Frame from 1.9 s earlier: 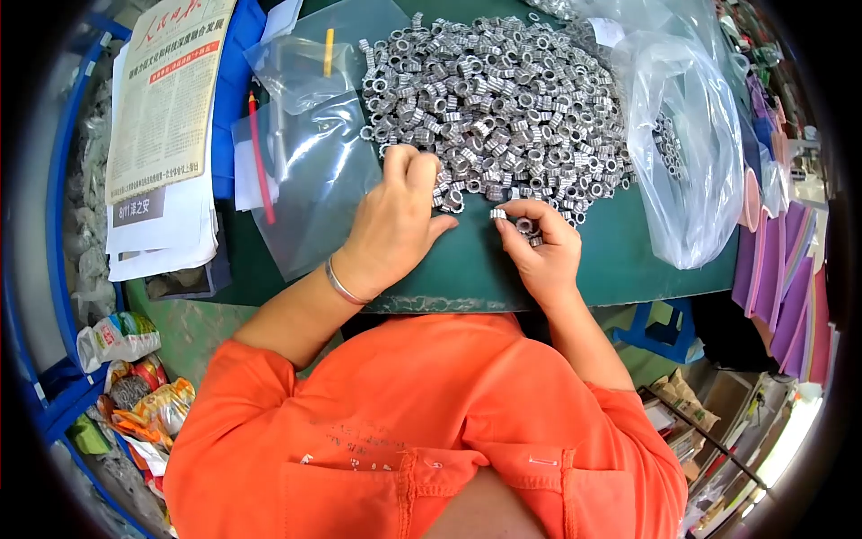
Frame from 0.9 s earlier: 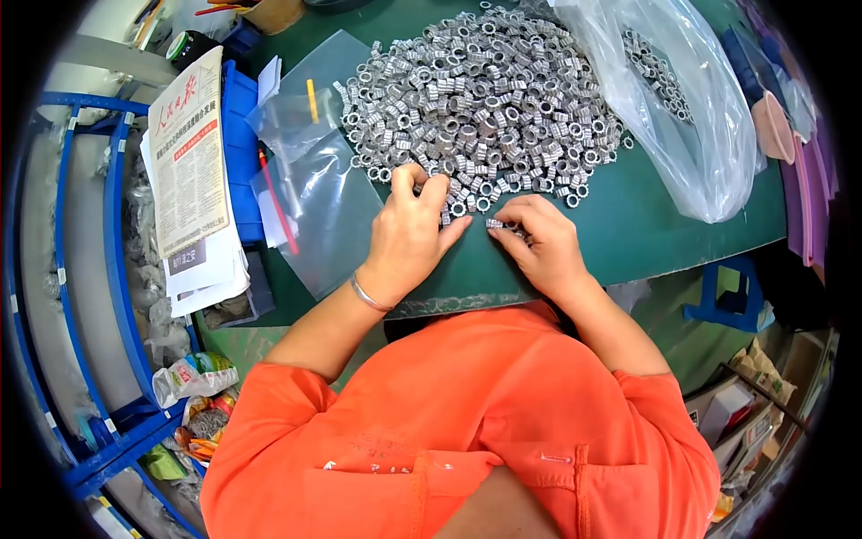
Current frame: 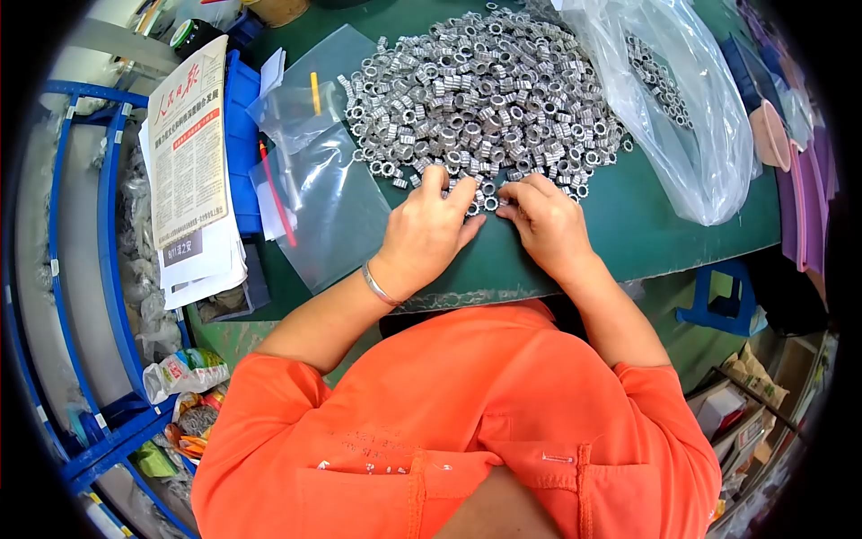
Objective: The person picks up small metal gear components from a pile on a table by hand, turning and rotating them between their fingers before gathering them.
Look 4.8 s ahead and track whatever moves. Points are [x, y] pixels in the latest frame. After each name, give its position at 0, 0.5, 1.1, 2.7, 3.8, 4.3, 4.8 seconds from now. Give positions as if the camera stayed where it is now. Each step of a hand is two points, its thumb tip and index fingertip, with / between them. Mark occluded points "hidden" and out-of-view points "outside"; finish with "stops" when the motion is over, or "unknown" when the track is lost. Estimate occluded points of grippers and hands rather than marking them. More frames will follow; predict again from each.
small bunch of metal gears: [509, 202] [536, 217] [542, 218] [523, 216] [516, 216] [519, 222] [522, 228]
left hand: [473, 219]/[469, 183] [469, 219]/[463, 193] [465, 220]/[458, 190] [463, 215]/[451, 191] stops
right hand: [506, 210]/[508, 195] [516, 223]/[519, 205] [522, 222]/[523, 211] [531, 217]/[522, 201] [501, 225]/[498, 200] [494, 204]/[491, 192] [500, 241]/[506, 215]

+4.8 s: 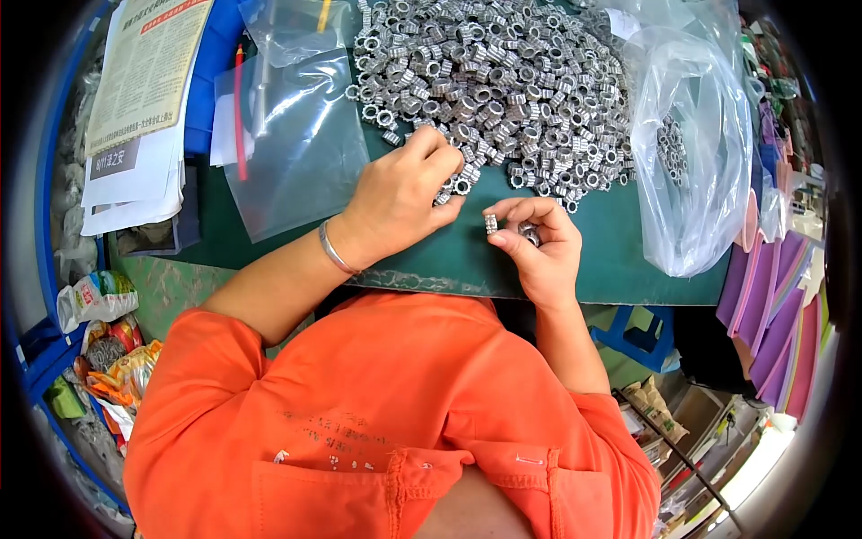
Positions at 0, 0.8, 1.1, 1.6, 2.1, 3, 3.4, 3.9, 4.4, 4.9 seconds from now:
handful of small metal gears: [446, 191] [447, 190] [446, 189] [445, 194] [445, 195] [442, 191] [434, 163] [391, 144] [390, 149] [382, 144]
left hand: [454, 196]/[451, 170] [454, 193]/[452, 171] [453, 193]/[451, 171] [450, 199]/[453, 169] [449, 199]/[453, 174] [451, 194]/[451, 172] [445, 174]/[445, 150] [391, 109]/[423, 111] [393, 114]/[421, 113] [383, 107]/[411, 105]
right hand: [491, 236]/[506, 212] [535, 219]/[523, 221] [530, 220]/[523, 219] [464, 206]/[466, 191] [485, 223]/[493, 216] [491, 217]/[499, 204] [501, 216]/[502, 201] [489, 209]/[497, 194] [500, 217]/[499, 205] [540, 221]/[522, 205]

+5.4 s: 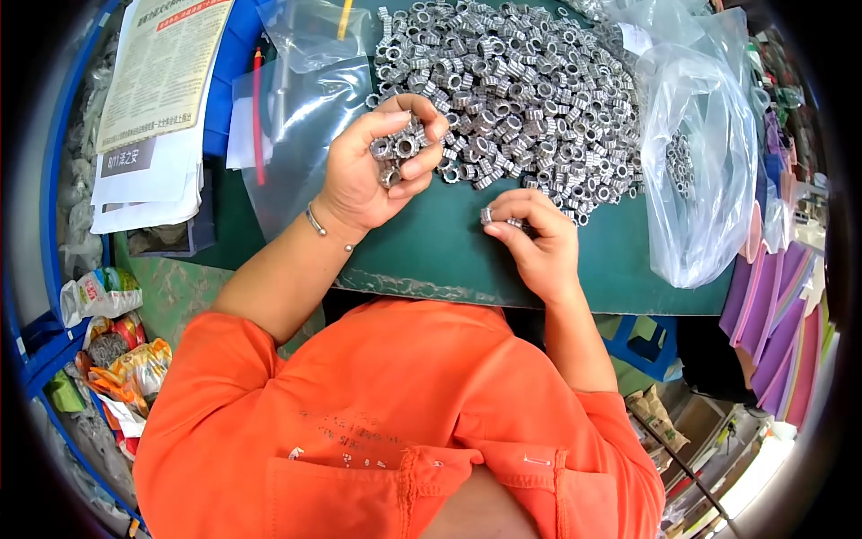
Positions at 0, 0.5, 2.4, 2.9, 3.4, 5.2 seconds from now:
small bunch of metal gears: [506, 221] [524, 240] [530, 246] [540, 232] [549, 219] hidden
left hand: [396, 111]/[431, 106] [401, 120]/[430, 115] [414, 127]/[441, 122] unknown
right hand: [490, 226]/[496, 218] [517, 250]/[523, 241] [528, 226]/[514, 210] [521, 197]/[532, 185] [528, 219]/[534, 204] [707, 158]/[707, 161]

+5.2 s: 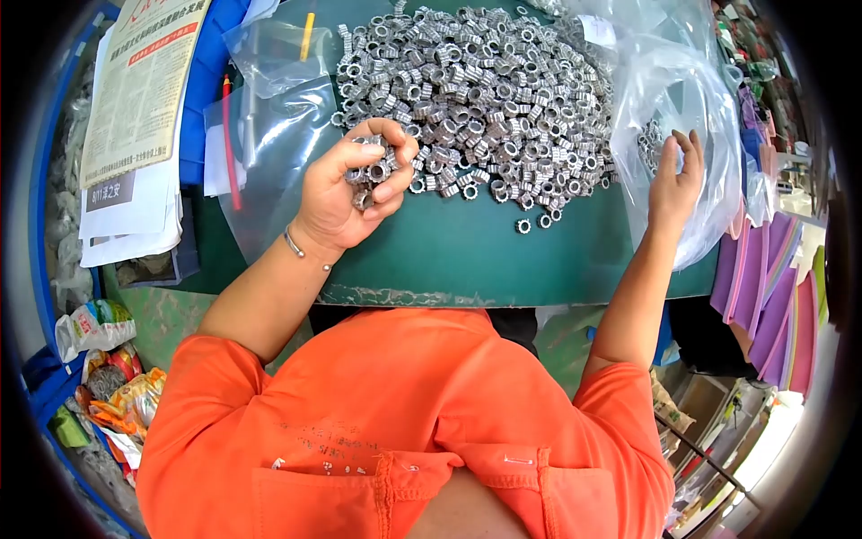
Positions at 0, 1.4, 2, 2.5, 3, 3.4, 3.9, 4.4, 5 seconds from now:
handful of small metal gears: hidden [372, 168] [373, 169] [373, 169] [375, 169] [388, 177] stops
right hand: [677, 140]/[677, 143] [479, 213]/[481, 196] [476, 220]/[479, 206] [501, 215]/[483, 204] [493, 216]/[481, 205] [477, 225]/[474, 208] [491, 218]/[475, 202] [482, 232]/[487, 199] [475, 208]/[475, 185]

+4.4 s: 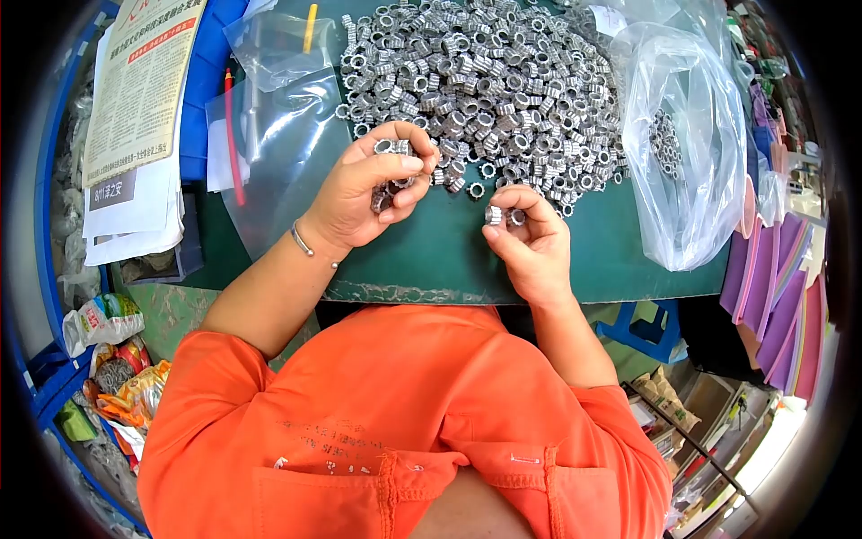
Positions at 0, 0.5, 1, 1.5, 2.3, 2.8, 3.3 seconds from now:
right hand: [491, 228]/[497, 194] [485, 203]/[484, 180] [485, 237]/[484, 217] [509, 202]/[499, 203] [507, 228]/[504, 215] [450, 182]/[459, 170] [473, 203]/[482, 185]

